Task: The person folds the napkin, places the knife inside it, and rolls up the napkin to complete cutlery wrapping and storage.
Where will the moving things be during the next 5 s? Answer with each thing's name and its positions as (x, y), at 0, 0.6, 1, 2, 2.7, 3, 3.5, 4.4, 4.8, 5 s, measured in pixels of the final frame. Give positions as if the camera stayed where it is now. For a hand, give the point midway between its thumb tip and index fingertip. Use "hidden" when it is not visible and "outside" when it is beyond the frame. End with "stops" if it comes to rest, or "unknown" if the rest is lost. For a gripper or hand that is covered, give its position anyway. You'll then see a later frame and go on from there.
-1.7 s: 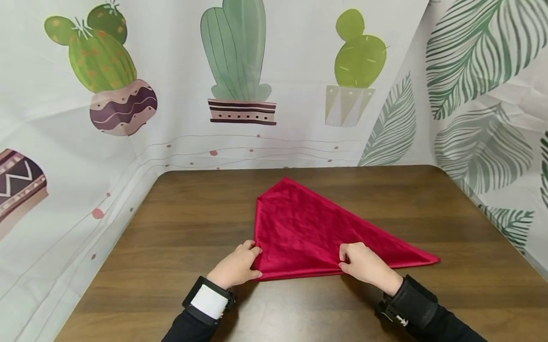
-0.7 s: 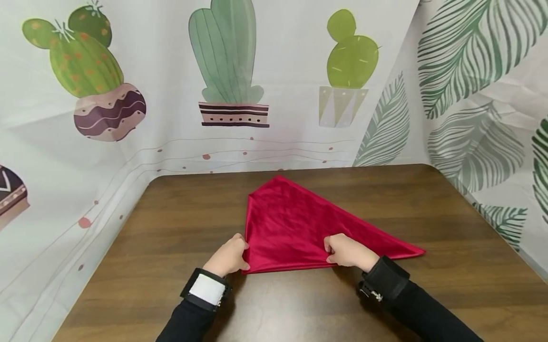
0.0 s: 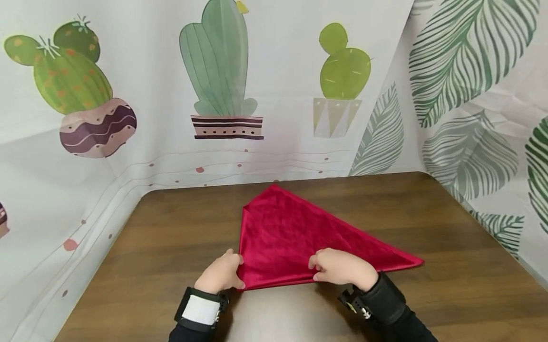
left hand: (240, 277) (263, 295) (255, 279) (248, 239) (259, 250) (279, 279) (284, 286) stops
right hand: (308, 274) (296, 287) (296, 286) (300, 284) (301, 284) (303, 284) (317, 271) (402, 256) (403, 255) (397, 246)

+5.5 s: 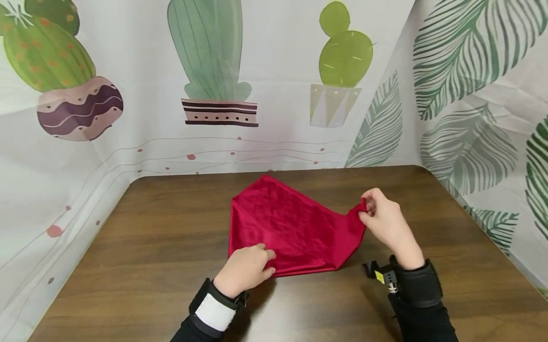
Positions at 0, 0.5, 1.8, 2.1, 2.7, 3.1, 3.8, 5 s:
red satin napkin: (286, 231) (279, 228) (272, 231) stops
left hand: (269, 264) (275, 236) (246, 251) (236, 264) (243, 266) (236, 273) (232, 269) (265, 288)
right hand: (358, 207) (305, 227) (306, 253) (313, 260) (312, 262) (313, 265) (311, 264) (300, 263)

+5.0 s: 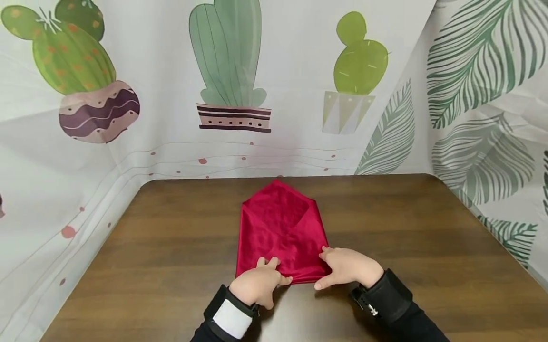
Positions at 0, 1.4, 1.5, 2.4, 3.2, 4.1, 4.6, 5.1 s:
left hand: (278, 294) (278, 298) (278, 297) (274, 293) (278, 268) (255, 268) (255, 261) (254, 256)
right hand: (313, 270) (311, 226) (311, 231) (302, 277) (304, 270) (312, 265) (310, 254) (309, 250)

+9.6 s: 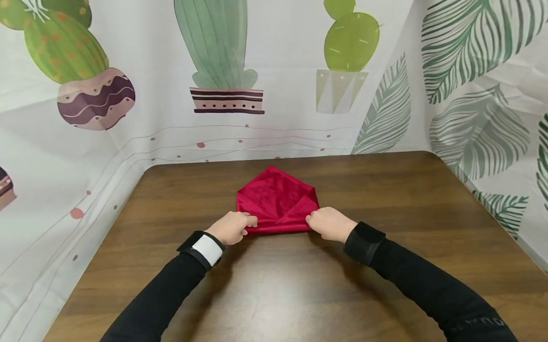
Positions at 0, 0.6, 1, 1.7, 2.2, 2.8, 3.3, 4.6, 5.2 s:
right hand: (313, 227) (311, 214) (311, 213) (310, 215) (310, 217) (310, 217) (307, 221) (309, 217) (307, 211)

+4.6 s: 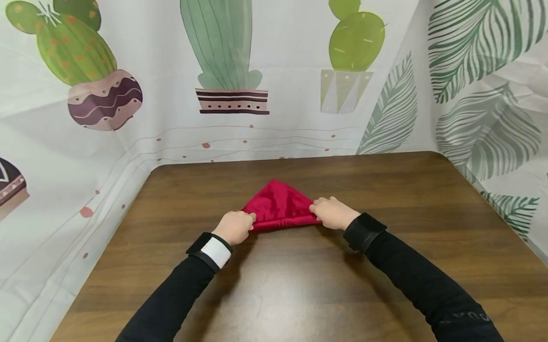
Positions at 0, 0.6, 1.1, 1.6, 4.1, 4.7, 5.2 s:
left hand: (247, 226) (246, 220) (249, 221) (266, 224) (271, 221) (268, 217) (268, 214)
right hand: (313, 218) (311, 211) (306, 215) (293, 218) unknown

